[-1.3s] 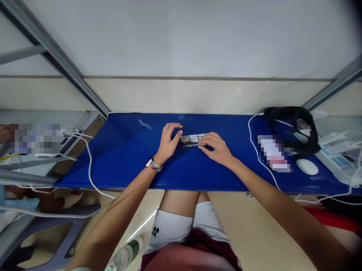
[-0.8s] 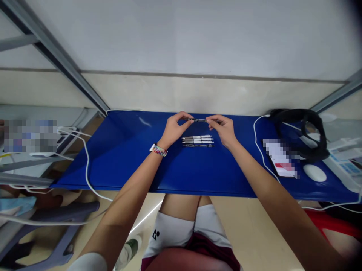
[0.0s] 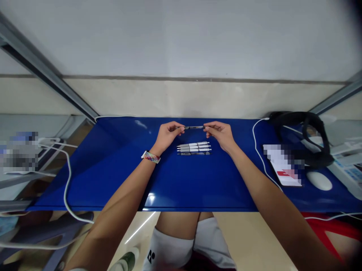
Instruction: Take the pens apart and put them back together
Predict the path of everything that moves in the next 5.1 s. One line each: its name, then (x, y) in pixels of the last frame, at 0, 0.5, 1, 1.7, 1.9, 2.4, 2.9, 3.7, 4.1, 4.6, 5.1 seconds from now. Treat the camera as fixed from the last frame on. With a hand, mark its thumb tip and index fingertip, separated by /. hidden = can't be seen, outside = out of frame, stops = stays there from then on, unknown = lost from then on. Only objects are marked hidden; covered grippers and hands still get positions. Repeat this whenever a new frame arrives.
left hand: (186, 128)/(185, 128) (187, 124)/(184, 133) (187, 129)/(185, 132) (186, 130)/(183, 126) (182, 125)/(182, 135) (182, 125)/(182, 137) (181, 128)/(181, 124) stops
right hand: (205, 128)/(205, 126) (205, 128)/(204, 126) (205, 129)/(204, 127) (206, 128)/(205, 126) (205, 129)/(205, 127) (206, 128)/(206, 126) (212, 125)/(211, 124) (215, 125)/(215, 123) stops

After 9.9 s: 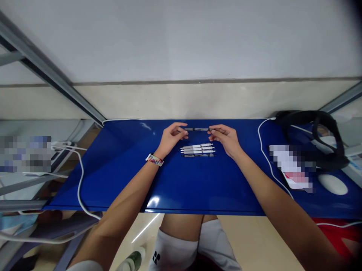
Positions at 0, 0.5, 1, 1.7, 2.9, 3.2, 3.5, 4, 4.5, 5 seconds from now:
right hand: (210, 130)/(210, 128) (211, 130)/(211, 128) (211, 131)/(210, 128) (210, 131)/(210, 129) (218, 128)/(209, 124) (218, 126)/(211, 123) (217, 127)/(213, 123) (216, 127)/(213, 124) (219, 126)/(213, 123) (216, 128)/(213, 124)

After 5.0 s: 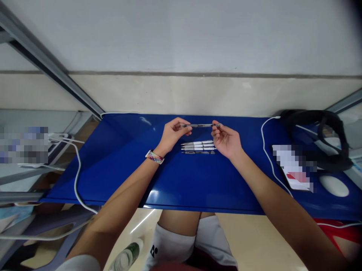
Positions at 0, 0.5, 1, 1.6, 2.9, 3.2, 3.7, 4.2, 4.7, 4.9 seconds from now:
clear pen with grey grip: (200, 125) (201, 125) (201, 126) (201, 126) (202, 126) (202, 125) (199, 129) (199, 137) (201, 139) (201, 139)
left hand: (194, 128)/(189, 126) (195, 130)/(190, 127) (194, 130)/(189, 127) (195, 130)/(190, 127) (195, 130)/(190, 127) (195, 130)/(190, 127) (194, 133)/(190, 130) (196, 138)/(194, 140) stops
right hand: (218, 125)/(216, 121) (219, 124)/(216, 120) (220, 124)/(217, 120) (221, 125)/(217, 120) (220, 123)/(217, 120) (222, 119)/(217, 119) (210, 129)/(208, 127) (208, 136)/(204, 136) (209, 137)/(208, 140) (210, 138)/(209, 141)

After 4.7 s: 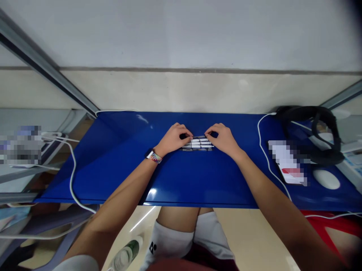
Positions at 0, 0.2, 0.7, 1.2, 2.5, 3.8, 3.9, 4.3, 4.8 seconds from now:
clear pen with dark grip: (197, 150) (197, 150) (197, 150) (197, 150) (197, 133) (195, 128) (195, 127) stops
left hand: (193, 138)/(194, 139) (192, 137)/(194, 140) (191, 137)/(193, 139) (191, 135)/(192, 138) (195, 131)/(195, 131) (185, 119)/(181, 134) (184, 119)/(183, 132) (185, 121)/(185, 129) (187, 124)/(184, 128)
right hand: (207, 134)/(205, 137) (207, 135)/(207, 138) (208, 136)/(207, 139) (204, 138)/(202, 140) (202, 135)/(201, 135) (207, 129)/(209, 126) (207, 127)/(209, 125) stops

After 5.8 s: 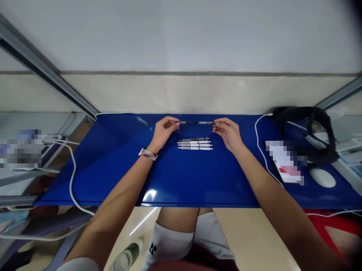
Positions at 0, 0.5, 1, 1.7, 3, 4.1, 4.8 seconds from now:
left hand: (180, 124)/(179, 121) (181, 126)/(179, 122) (180, 125)/(178, 122) (179, 124)/(178, 121) (179, 124)/(177, 121) (181, 121)/(178, 135) (184, 127)/(185, 118)
right hand: (215, 124)/(216, 122) (214, 124)/(215, 122) (218, 123)/(219, 121) (218, 121)/(219, 120) (218, 121)/(218, 121) (208, 126)/(208, 124) (207, 126)/(207, 125)

